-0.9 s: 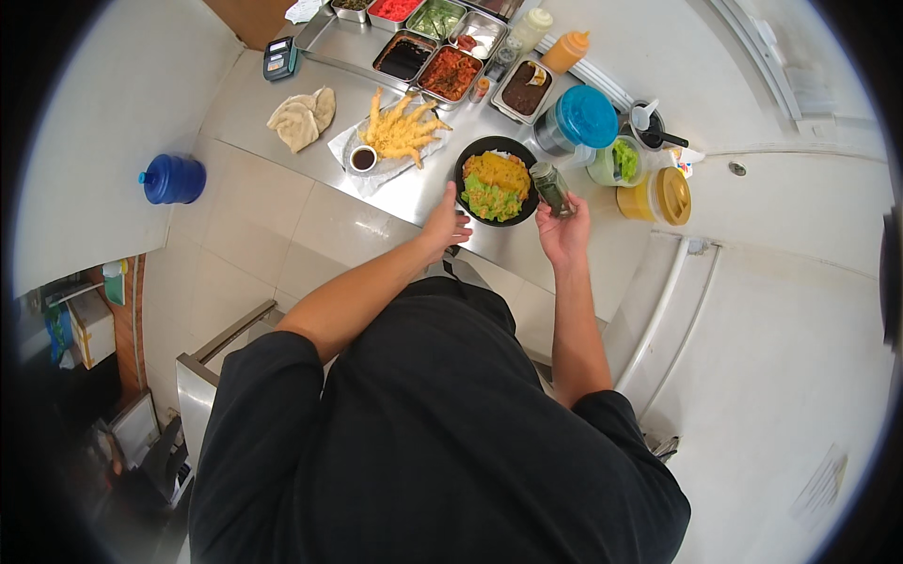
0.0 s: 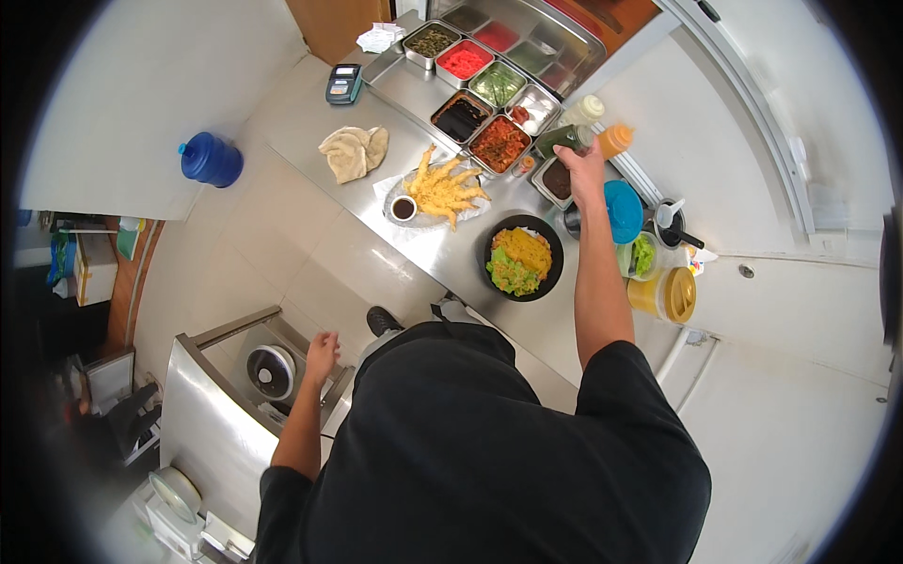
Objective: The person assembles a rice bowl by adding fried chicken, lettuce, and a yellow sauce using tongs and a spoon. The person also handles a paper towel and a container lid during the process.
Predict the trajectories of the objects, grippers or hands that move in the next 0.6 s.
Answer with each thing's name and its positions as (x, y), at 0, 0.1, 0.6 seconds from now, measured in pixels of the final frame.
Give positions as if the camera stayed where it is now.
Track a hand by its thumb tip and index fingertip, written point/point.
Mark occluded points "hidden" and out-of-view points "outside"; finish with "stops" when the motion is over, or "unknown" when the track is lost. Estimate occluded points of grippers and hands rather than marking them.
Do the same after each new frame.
left hand: (335, 333)/(335, 338) (324, 358)/(325, 362) (339, 365)/(336, 368)

